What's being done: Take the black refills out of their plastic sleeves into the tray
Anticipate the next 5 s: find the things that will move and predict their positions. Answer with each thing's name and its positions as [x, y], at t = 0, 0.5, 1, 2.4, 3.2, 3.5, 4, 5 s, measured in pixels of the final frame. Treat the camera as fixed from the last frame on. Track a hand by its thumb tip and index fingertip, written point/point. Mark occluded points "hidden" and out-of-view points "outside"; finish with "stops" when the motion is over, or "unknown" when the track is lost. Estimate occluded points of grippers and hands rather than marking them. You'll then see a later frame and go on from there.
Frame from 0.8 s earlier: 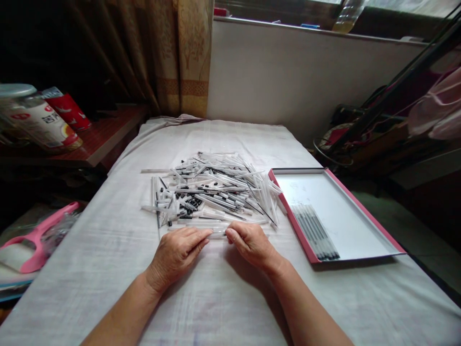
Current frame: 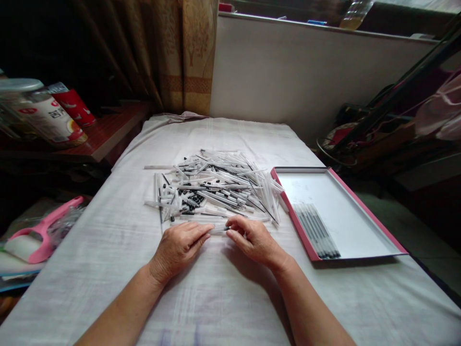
clear gel pen: [217, 228] [219, 230] [219, 211] [203, 225] [206, 233] [214, 235] [218, 239] [219, 236]
clear pen cap: hidden hidden hidden hidden [237, 212] [238, 222] [230, 232] [229, 231]
left hand: [208, 236]/[214, 229] [207, 235]/[215, 229] [202, 226]/[202, 210] [209, 225]/[212, 222] [211, 232]/[215, 224] [214, 236]/[221, 228] [216, 243]/[223, 234] [217, 241]/[224, 234]
right hand: [229, 231]/[227, 233] [228, 229]/[233, 242] [238, 212]/[239, 232] [223, 211]/[223, 209] [236, 212]/[233, 209] [236, 220]/[237, 218] [231, 232]/[229, 229] [227, 231]/[228, 230]

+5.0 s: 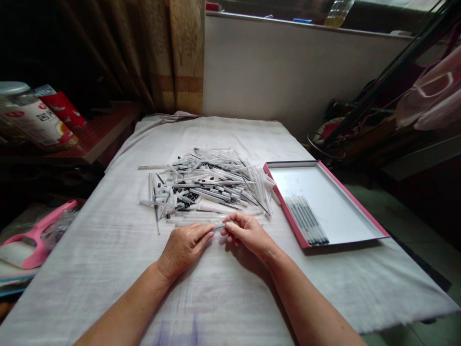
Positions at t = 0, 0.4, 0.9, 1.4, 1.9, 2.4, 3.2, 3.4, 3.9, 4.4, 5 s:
clear gel pen: [212, 229] [227, 219] [336, 205] [328, 221] [326, 219] [321, 220] stops
clear pen barrel: hidden hidden hidden hidden hidden hidden hidden [188, 211] [183, 211] [191, 210] [206, 219]
clear pen cap: [223, 225] [243, 208] [329, 182] hidden hidden hidden hidden hidden hidden hidden hidden
left hand: [212, 235]/[218, 228] [209, 231]/[215, 219] [207, 226]/[210, 217] [207, 225]/[210, 218] [208, 225]/[210, 219] [206, 225]/[211, 221] [191, 215]/[191, 226] [187, 213]/[189, 224] [189, 212]/[191, 206] [190, 215]/[194, 209] [205, 226]/[209, 216]
right hand: [220, 224]/[222, 224] [237, 207]/[236, 210] [324, 177]/[324, 179] [317, 199]/[315, 198] [311, 198]/[302, 189] [312, 201]/[302, 193] [224, 201]/[221, 203] [216, 201]/[216, 202] [211, 206]/[211, 205] [252, 201]/[249, 199] [258, 197]/[254, 193]

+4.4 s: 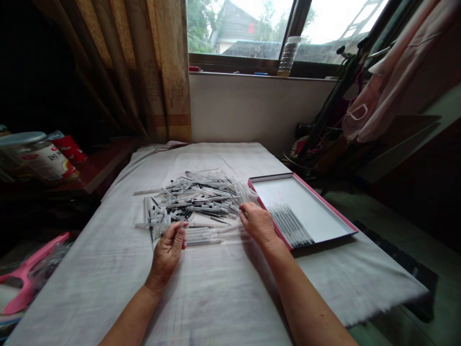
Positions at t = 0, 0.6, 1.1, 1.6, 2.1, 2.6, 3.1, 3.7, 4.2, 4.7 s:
clear pen barrel: [184, 226] [199, 234] [202, 234] [201, 234] [201, 236] [190, 232] [175, 225] [182, 226] [170, 218] [179, 221]
black ink refill: hidden [243, 199] [225, 215] [220, 219] [214, 226] [200, 222] hidden hidden hidden hidden
left hand: [184, 229]/[188, 225] [198, 240]/[202, 231] [200, 242]/[205, 232] [199, 241]/[203, 232] [199, 241]/[204, 232] [191, 236]/[194, 230] [178, 231]/[179, 226] [181, 232]/[185, 221] [171, 226]/[175, 214] [180, 232]/[185, 219]
right hand: [240, 213]/[238, 212] [244, 209]/[240, 206] [225, 212]/[228, 213] [220, 218]/[223, 218] [217, 222]/[219, 222] [208, 230]/[205, 223] [223, 219]/[219, 221] [217, 224]/[211, 226] [219, 215]/[214, 217] [191, 216]/[191, 216]

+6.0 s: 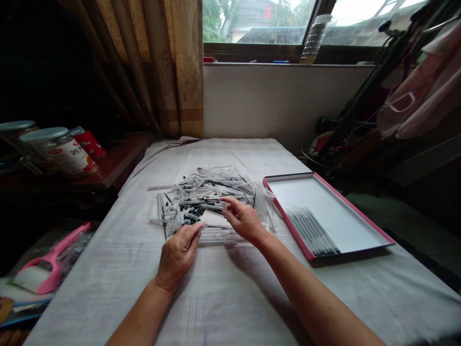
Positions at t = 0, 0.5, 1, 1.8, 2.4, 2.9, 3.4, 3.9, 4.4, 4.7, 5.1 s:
clear pen barrel: [201, 226] [224, 227] [225, 229] [222, 230] [222, 231] [221, 231] [198, 218] [185, 214] [192, 221] [211, 228] [216, 230]
small pen tip: [223, 207] [238, 221] [233, 223] [230, 227] [230, 229] [231, 229] hidden hidden hidden hidden hidden
black end plug: hidden hidden hidden hidden hidden hidden hidden hidden [205, 209] [228, 227] [225, 229]
left hand: [199, 234]/[205, 225] [222, 233]/[225, 227] [223, 234]/[226, 228] [220, 237]/[224, 230] [219, 237]/[222, 231] [218, 235]/[219, 230] [197, 222]/[198, 217] [185, 219]/[187, 214] [193, 223]/[195, 218] [209, 232]/[211, 226] [215, 237]/[217, 231]
right hand: [222, 212]/[219, 204] [236, 221]/[237, 219] [233, 227]/[232, 223] [233, 231]/[228, 228] [234, 232]/[228, 230] [234, 229]/[229, 226] [238, 226]/[233, 224] [209, 215]/[204, 216] [207, 212]/[206, 213] [229, 225]/[224, 225] [228, 230]/[222, 228]

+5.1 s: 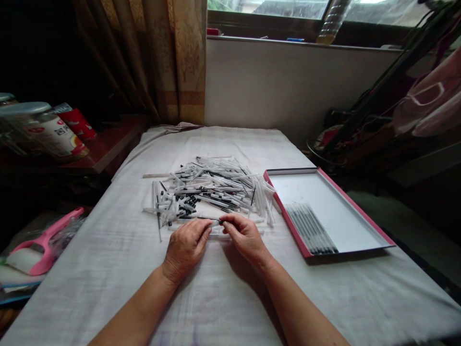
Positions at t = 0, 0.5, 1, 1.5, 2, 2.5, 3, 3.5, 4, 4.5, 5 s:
clear pen barrel: [212, 223] [214, 225] [215, 227] [215, 227] [217, 227] [216, 228] [216, 228] [217, 227] [219, 227] [209, 224] [193, 219]
left hand: [210, 230]/[212, 224] [211, 231]/[215, 225] [212, 232]/[216, 227] [212, 232]/[216, 227] [212, 233]/[216, 227] [213, 233]/[217, 227] [213, 233]/[216, 228] [212, 233]/[218, 228] [212, 231]/[216, 225] [201, 216]/[206, 218] [198, 215]/[203, 215]
right hand: [224, 224]/[218, 221] [224, 225]/[218, 225] [225, 227]/[223, 227] [226, 229]/[223, 228] [225, 229]/[224, 233] [225, 231]/[223, 230] [225, 232]/[223, 230] [224, 231]/[225, 239] [228, 224]/[231, 240] [223, 227]/[225, 243] [233, 219]/[236, 218]

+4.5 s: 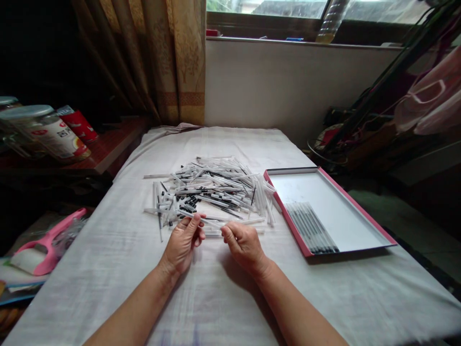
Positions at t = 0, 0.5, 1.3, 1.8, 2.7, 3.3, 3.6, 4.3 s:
clear pen barrel: [209, 223] [194, 218] [209, 227] [213, 230] [218, 231] [251, 205] [335, 200] [327, 226]
clear pen cap: hidden hidden [236, 220] [230, 224] [229, 230] [276, 199] [335, 174] hidden
left hand: [202, 215]/[206, 217] [198, 214]/[203, 215] [211, 232]/[217, 223] [211, 235]/[217, 228] [214, 238]/[219, 232] [214, 231]/[217, 216] [210, 228]/[213, 217] [208, 226]/[213, 218]
right hand: [224, 226]/[225, 243] [233, 219]/[237, 217] [236, 222]/[232, 219] [233, 226]/[227, 222] [230, 231]/[224, 230] [274, 196]/[269, 197] [331, 177]/[332, 168] [316, 198]/[312, 198]

